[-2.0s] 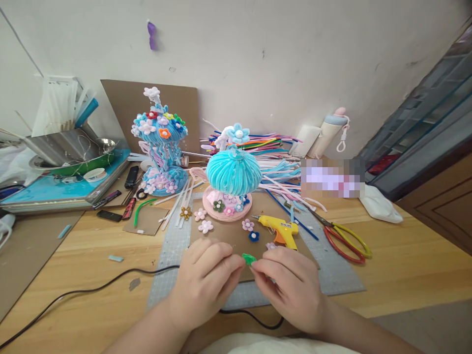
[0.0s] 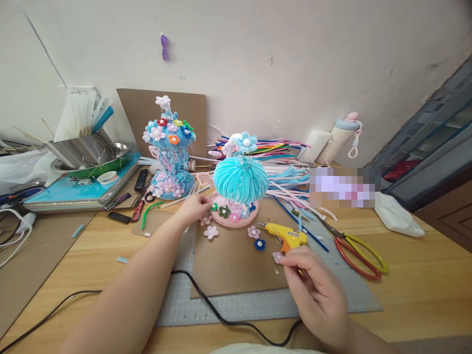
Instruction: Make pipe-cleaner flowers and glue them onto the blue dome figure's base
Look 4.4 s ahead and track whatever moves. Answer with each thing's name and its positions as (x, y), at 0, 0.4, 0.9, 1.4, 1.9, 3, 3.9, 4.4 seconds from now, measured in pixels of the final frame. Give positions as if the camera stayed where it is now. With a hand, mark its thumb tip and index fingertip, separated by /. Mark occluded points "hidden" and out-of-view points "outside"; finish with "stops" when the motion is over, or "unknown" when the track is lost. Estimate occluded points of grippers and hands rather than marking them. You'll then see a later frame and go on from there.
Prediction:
yellow hot glue gun: (286, 236) (286, 236) (286, 236) (286, 236) (286, 236) (286, 236) (319, 237) (345, 240)
left hand: (216, 206)/(212, 210) (218, 207)/(213, 206) (219, 208)/(212, 205) (216, 205)/(212, 204) (216, 206)/(212, 205) (200, 213)/(215, 211) (204, 223)/(211, 223) (216, 231)/(222, 236)
right hand: (288, 271)/(281, 265) (286, 270)/(279, 265) (286, 269)/(279, 265) (285, 270)/(278, 266) (284, 272)/(276, 266) (288, 259)/(282, 255) (322, 242)/(317, 245) (339, 259)/(337, 253)

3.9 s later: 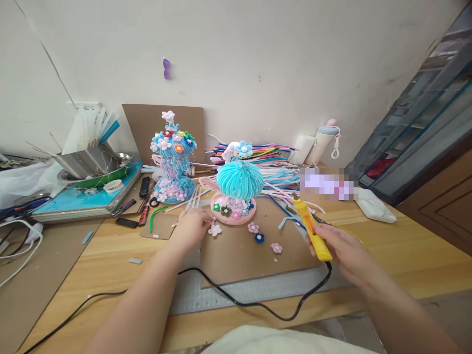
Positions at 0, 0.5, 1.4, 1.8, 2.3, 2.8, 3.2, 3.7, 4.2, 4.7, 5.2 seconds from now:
yellow hot glue gun: (309, 225) (329, 224) (311, 204) (308, 206) (287, 195) (278, 197) (277, 198) (277, 199) (278, 196) (278, 195) (274, 201)
blue dome figure with pink base: (238, 186) (238, 186) (238, 186) (238, 186) (238, 186) (235, 183) (235, 185) (234, 186) (234, 185) (231, 186) (227, 185)
left hand: (209, 221)/(215, 222) (221, 227)/(226, 232) (247, 248)/(253, 248) (227, 228)/(231, 223) (210, 219)/(209, 200) (216, 215)/(213, 207) (219, 215)/(217, 222) (200, 202)/(200, 208) (201, 218)/(212, 203) (203, 220)/(216, 207) (201, 216)/(208, 209)
right hand: (311, 229)/(308, 233) (325, 240)/(323, 236) (300, 209)/(301, 202) (300, 214)/(305, 210) (281, 204)/(272, 198) (273, 207)/(266, 199) (272, 208)/(266, 200) (272, 207)/(268, 201) (272, 206)/(268, 198) (272, 205)/(265, 197) (271, 210)/(267, 206)

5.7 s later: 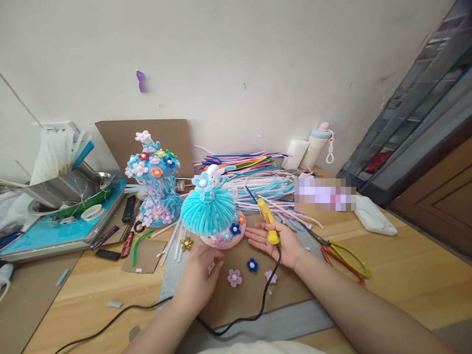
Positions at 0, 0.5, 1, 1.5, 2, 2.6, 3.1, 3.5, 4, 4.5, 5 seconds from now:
yellow hot glue gun: (268, 218) (297, 206) (295, 209) (300, 211) (297, 210) (270, 214) (263, 228) (272, 224) (274, 221) (279, 219) (269, 234)
blue dome figure with pink base: (211, 214) (211, 210) (211, 210) (211, 210) (211, 210) (211, 210) (193, 217) (198, 218) stops
small lilac pipe-cleaner flower: (271, 276) (271, 276) (271, 276) (272, 279) (247, 231) (246, 227) (235, 239) (235, 239) (235, 241) (239, 243) (245, 271)
left hand: (220, 261)/(225, 261) (250, 258)/(252, 255) (253, 262)/(252, 259) (274, 279)/(271, 280) (252, 237)/(251, 237) (245, 227)/(244, 225) (236, 241)/(232, 241) (236, 241)/(231, 245) (234, 242)/(236, 241) (239, 247)/(239, 249) (240, 274)/(242, 276)
right hand: (266, 229)/(261, 225) (292, 219)/(291, 218) (292, 221)/(291, 218) (304, 229)/(299, 228) (298, 227)/(294, 225) (270, 228)/(265, 219) (265, 245)/(256, 233) (271, 239)/(263, 230) (273, 235)/(268, 226) (274, 233)/(272, 224) (263, 243)/(260, 237)

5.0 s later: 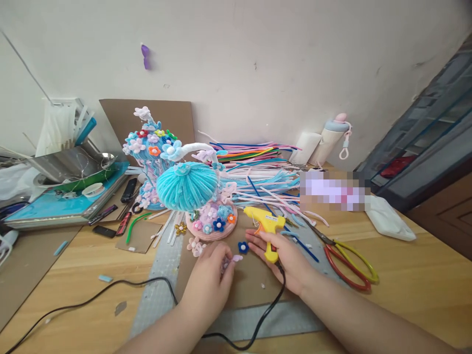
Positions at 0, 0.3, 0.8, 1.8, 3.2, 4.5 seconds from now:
yellow hot glue gun: (266, 224) (260, 236) (262, 237) (257, 241) (258, 241) (276, 238)
small lilac pipe-cleaner flower: (237, 259) (251, 287) (243, 266) (241, 269) (243, 268) (199, 266)
left hand: (231, 260)/(232, 263) (239, 286)/(242, 292) (232, 271)/(238, 276) (242, 274)/(242, 269) (246, 275)/(236, 274) (199, 262)/(200, 271)
right hand: (259, 233)/(257, 227) (253, 242)/(249, 239) (249, 253)/(251, 257) (245, 264)/(247, 260) (244, 265)/(246, 257) (268, 249)/(269, 250)

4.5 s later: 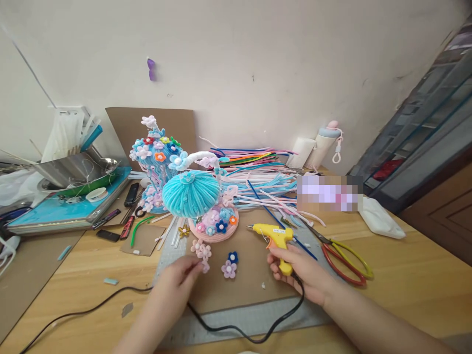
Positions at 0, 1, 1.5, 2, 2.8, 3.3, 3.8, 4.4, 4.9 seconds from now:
yellow hot glue gun: (277, 239) (304, 229) (288, 214) (278, 247) stops
small lilac pipe-cleaner flower: (204, 266) (170, 274) (174, 266) stops
pink pipe cleaner: hidden hidden hidden hidden hidden (297, 116) (265, 301) (276, 352) (291, 332)
left hand: (205, 262)/(205, 272) (172, 269)/(167, 284) (174, 262)/(172, 275) (176, 261)/(172, 275) (151, 256)/(141, 244) (152, 255)/(145, 243) (205, 336)/(211, 293) outside (183, 214)/(179, 211)
right hand: (269, 248)/(271, 250) (296, 239)/(293, 234) (287, 228)/(282, 217) (282, 243)/(298, 252) (256, 154)/(253, 156) (313, 133)/(314, 130) (346, 300)/(332, 294) outside (310, 343)/(293, 338)

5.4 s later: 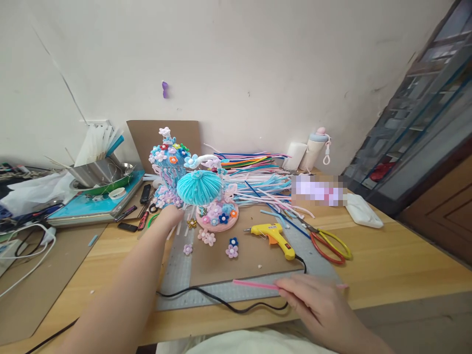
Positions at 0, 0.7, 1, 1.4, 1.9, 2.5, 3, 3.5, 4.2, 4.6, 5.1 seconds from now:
pink pipe cleaner: (276, 287) (254, 297) (258, 282) (254, 287) (249, 286) (254, 318) (243, 287) (240, 283) (239, 295) (243, 281) (241, 302)
white glue stick: hidden (226, 247) (252, 245) (252, 247) (264, 255) (311, 350) (259, 256) hidden hidden (256, 261) hidden
left hand: (188, 207)/(184, 203) (211, 279)/(210, 281) (237, 276)/(235, 280) (237, 270)/(232, 282) (247, 278)/(242, 289) (259, 331)/(250, 335) (237, 274)/(228, 285) (243, 282)/(233, 295) (245, 298)/(234, 308) (235, 275)/(225, 286) (239, 303)/(230, 312)
right hand: (288, 292)/(277, 291) (264, 301)/(255, 306) (266, 290)/(254, 289) (260, 293)/(249, 291) (253, 290)/(249, 298) (258, 316)/(260, 314) (257, 298)/(253, 310) (251, 282)/(254, 292) (248, 291)/(248, 296) (254, 287)/(255, 301) (249, 296)/(251, 302)

